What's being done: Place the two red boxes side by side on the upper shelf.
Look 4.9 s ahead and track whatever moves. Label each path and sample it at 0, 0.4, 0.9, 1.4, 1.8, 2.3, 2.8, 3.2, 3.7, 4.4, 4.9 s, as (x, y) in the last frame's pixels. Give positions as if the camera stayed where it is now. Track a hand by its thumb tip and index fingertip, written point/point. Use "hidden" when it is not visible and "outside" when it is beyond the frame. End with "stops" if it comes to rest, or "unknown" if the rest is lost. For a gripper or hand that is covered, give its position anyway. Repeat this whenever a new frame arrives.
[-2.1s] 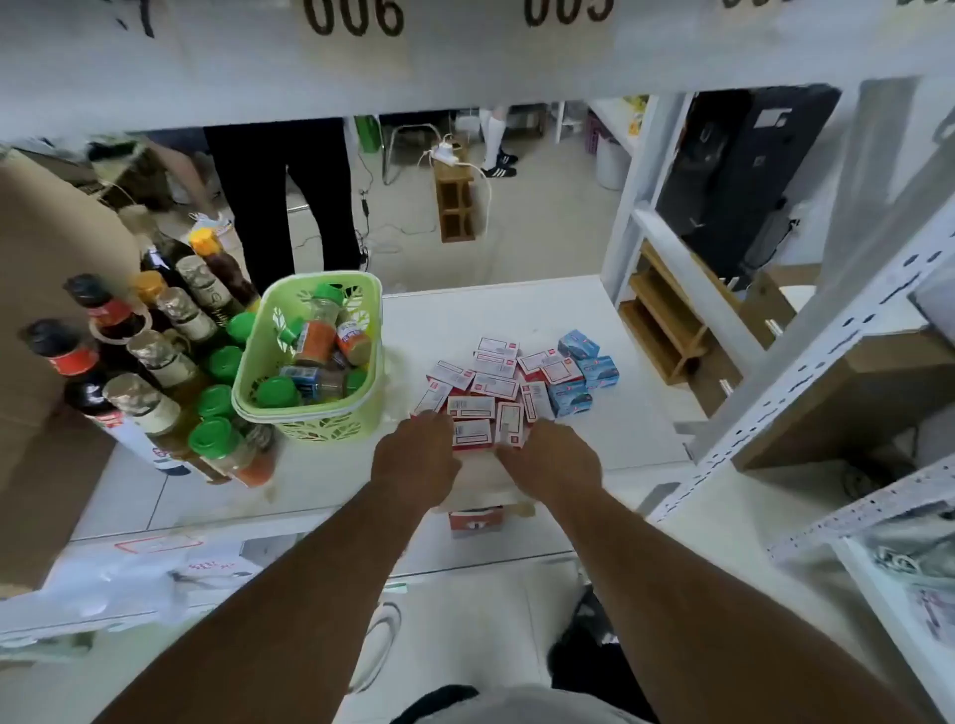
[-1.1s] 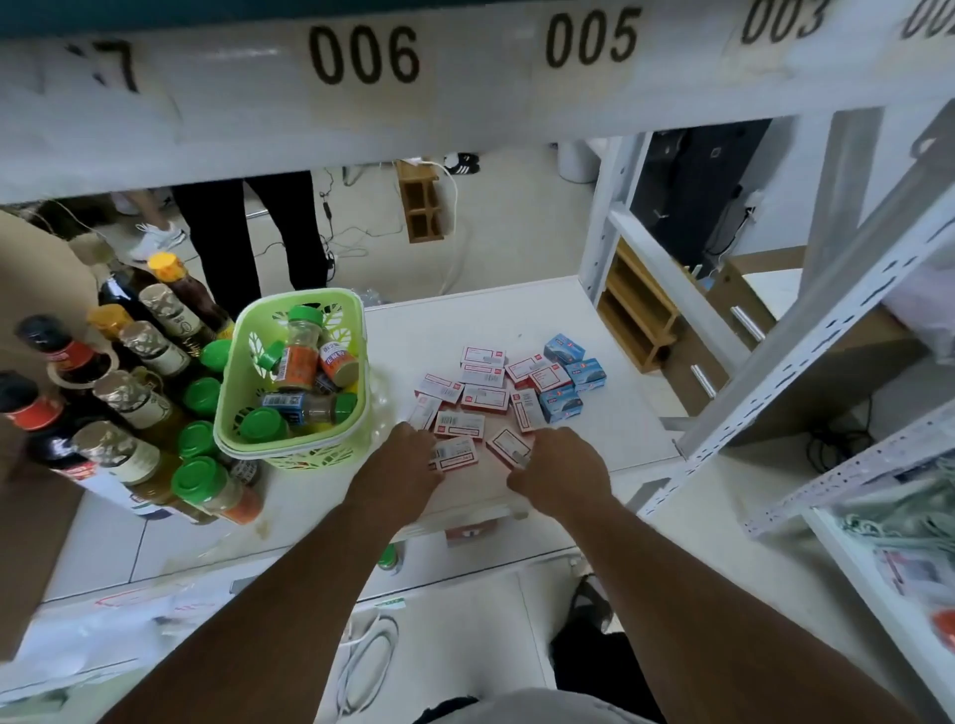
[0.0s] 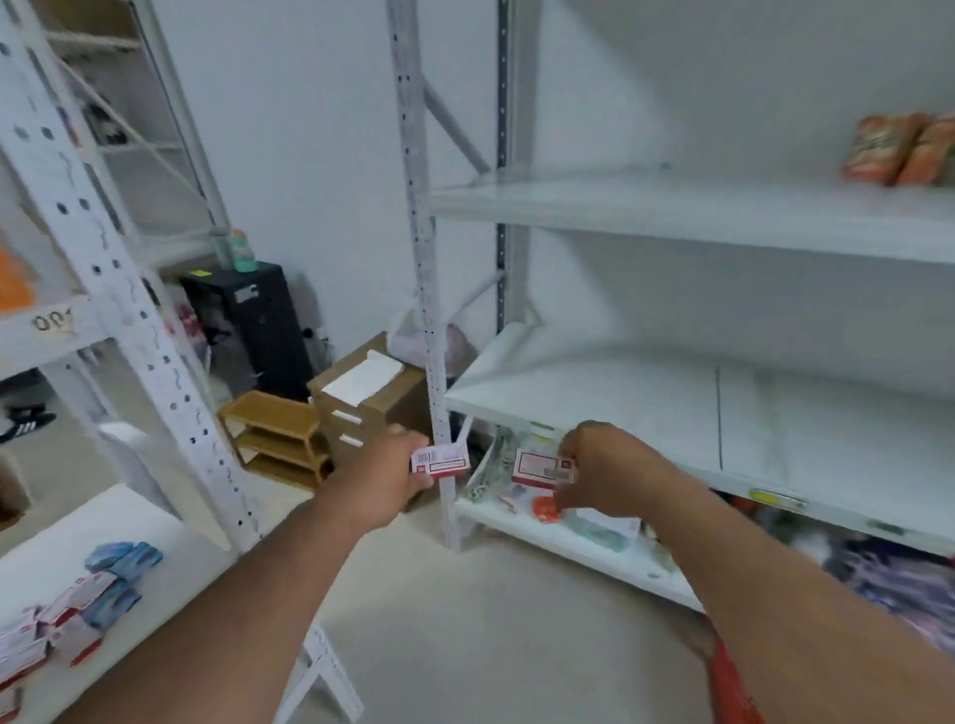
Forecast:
small red and white box: (440, 460) (563, 363) (563, 240) (594, 182) (608, 172) (602, 170) (591, 167) stops
small red and white box: (542, 469) (661, 380) (643, 248) (662, 185) (668, 179) (655, 173) (631, 169) (626, 172) stops
left hand: (438, 473)/(438, 447) (556, 367)/(554, 343) (553, 245)/(557, 230) (585, 187)/(586, 179) (601, 177)/(599, 170) (594, 172)/(595, 165) (583, 171)/(584, 166) (585, 173)/(585, 170) (586, 174)/(587, 171) (585, 167)/(582, 149) (571, 166)/(559, 149)
right hand: (559, 494)/(565, 473) (678, 399)/(679, 382) (654, 262)/(661, 247) (671, 196)/(678, 182) (677, 188)/(680, 177) (663, 179)/(669, 174) (640, 173)/(643, 168) (636, 176)/(637, 176) (631, 176)/(630, 179) (626, 166)/(638, 160) (585, 162)/(601, 151)

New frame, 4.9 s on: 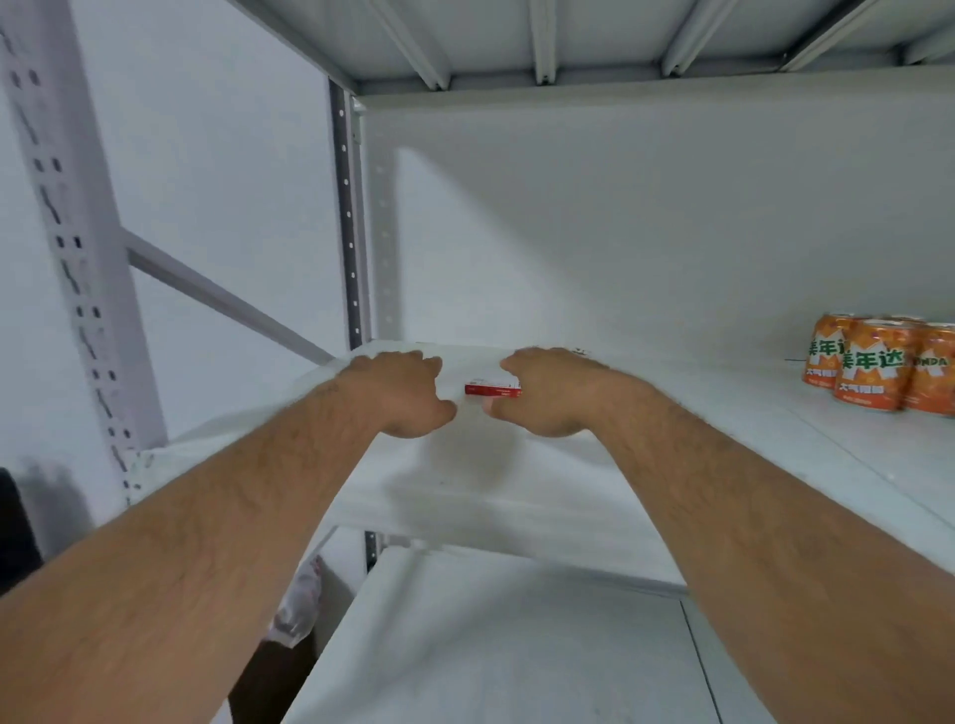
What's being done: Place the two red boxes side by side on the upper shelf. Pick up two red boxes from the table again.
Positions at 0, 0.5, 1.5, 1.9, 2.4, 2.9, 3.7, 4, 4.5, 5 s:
left hand: (455, 401)/(434, 360) (312, 600)/(261, 514) unknown
right hand: (481, 399)/(505, 368) (347, 579)/(373, 473) unknown

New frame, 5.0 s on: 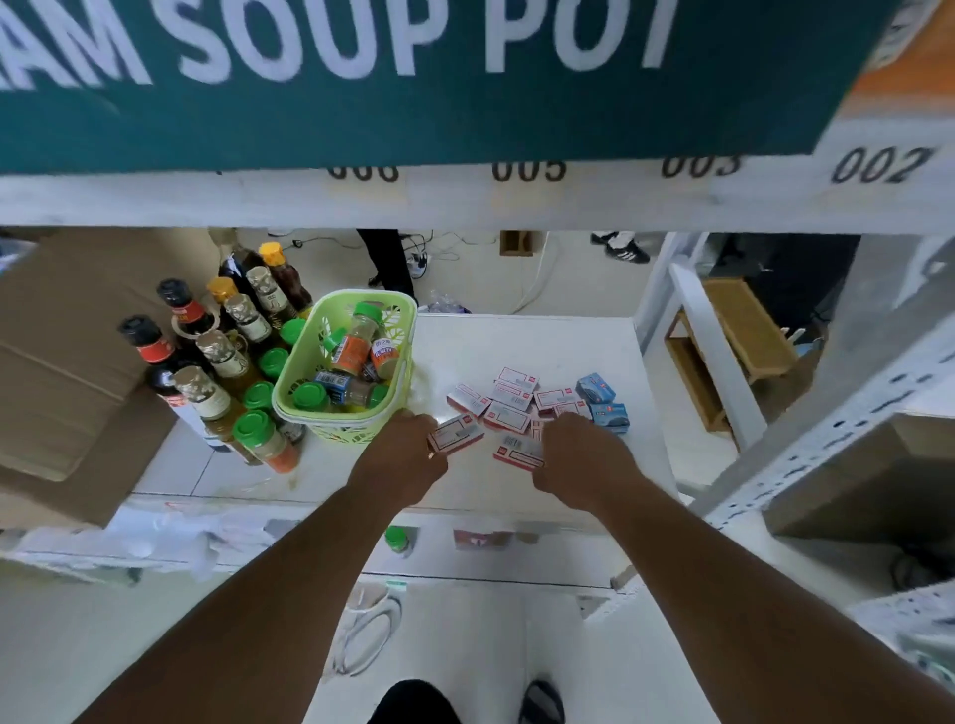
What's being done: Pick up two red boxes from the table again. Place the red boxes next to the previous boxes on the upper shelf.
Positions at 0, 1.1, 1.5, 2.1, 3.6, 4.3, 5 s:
small red and white box: (455, 434) outside hidden hidden hidden hidden hidden
small red and white box: (519, 451) outside hidden hidden hidden hidden hidden
left hand: (441, 456)/(439, 440) outside unknown

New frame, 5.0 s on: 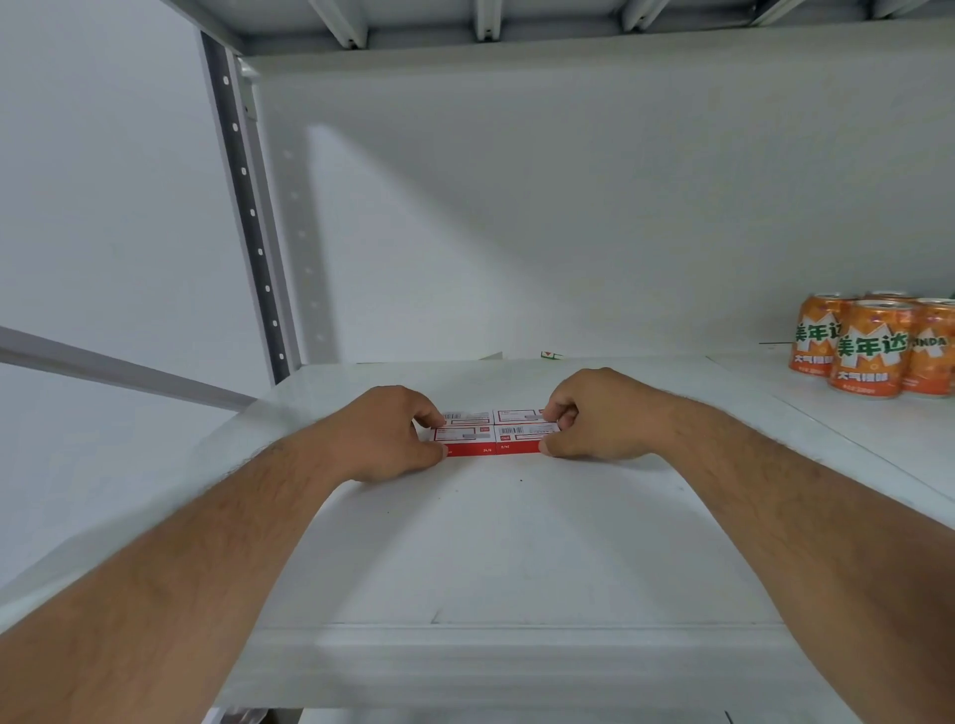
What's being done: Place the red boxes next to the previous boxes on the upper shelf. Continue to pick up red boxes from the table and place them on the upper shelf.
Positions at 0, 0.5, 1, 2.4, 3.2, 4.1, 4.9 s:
left hand: (447, 445)/(446, 425) (449, 440)/(436, 388) (407, 493)/(382, 423) unknown
right hand: (540, 441)/(543, 424) (548, 430)/(552, 393) (429, 513)/(448, 451) unknown

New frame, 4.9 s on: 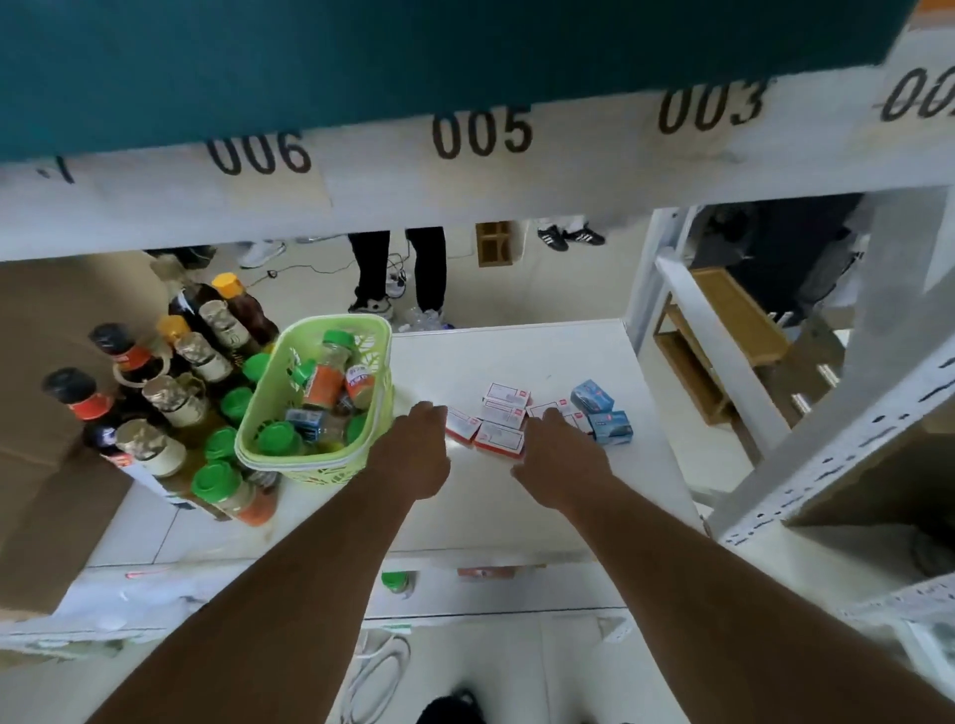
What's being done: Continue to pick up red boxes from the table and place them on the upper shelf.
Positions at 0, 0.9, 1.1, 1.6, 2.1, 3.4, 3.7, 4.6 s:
small red and white box: (461, 425) (448, 440) (449, 442) (488, 458) (648, 582) hidden hidden hidden
small red and white box: (498, 439) (490, 442) (499, 438) (577, 472) (812, 698) hidden hidden hidden
left hand: (441, 452)/(441, 409) (421, 454)/(429, 436) (420, 454)/(422, 442) (459, 463)/(465, 446) (614, 582)/(635, 521) unknown
right hand: (515, 463)/(527, 428) (514, 450)/(515, 434) (525, 447)/(524, 424) (612, 485)/(614, 457) outside unknown

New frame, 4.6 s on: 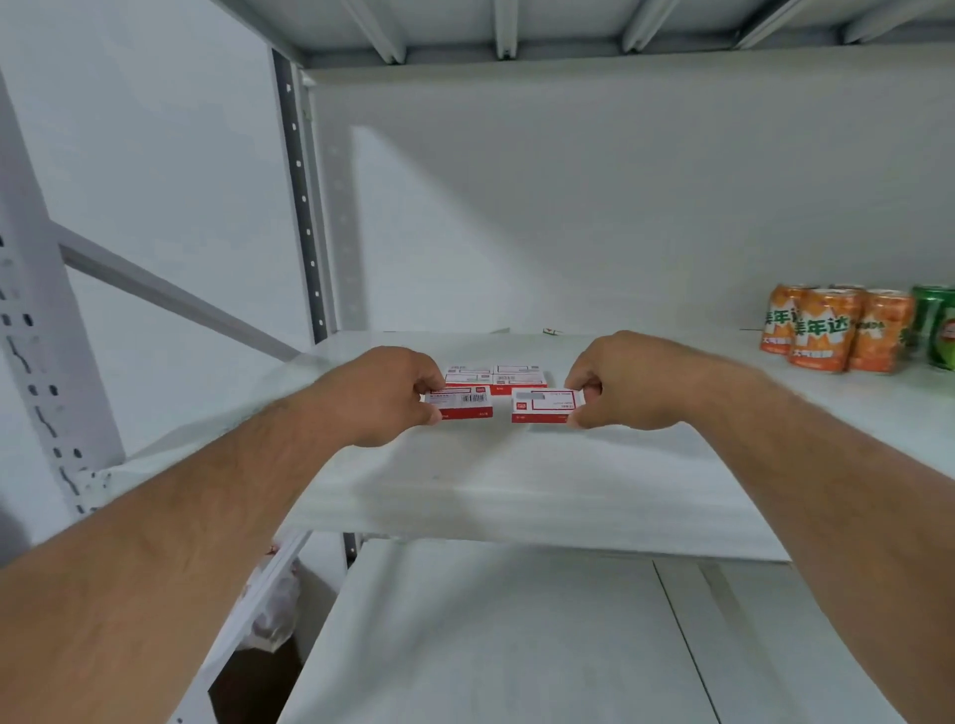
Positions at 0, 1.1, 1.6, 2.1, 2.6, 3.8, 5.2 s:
small red and white box: (546, 405) (512, 389) (513, 387) (497, 403) (497, 403) (497, 403) hidden
left hand: (440, 413)/(444, 391) (452, 396)/(450, 387) (455, 394)/(451, 392) (459, 396)/(457, 365) (436, 402)/(430, 362) unknown
right hand: (570, 417)/(590, 416) (532, 403)/(546, 403) (531, 400)/(541, 390) (528, 390)/(539, 371) (450, 413)/(466, 389) unknown

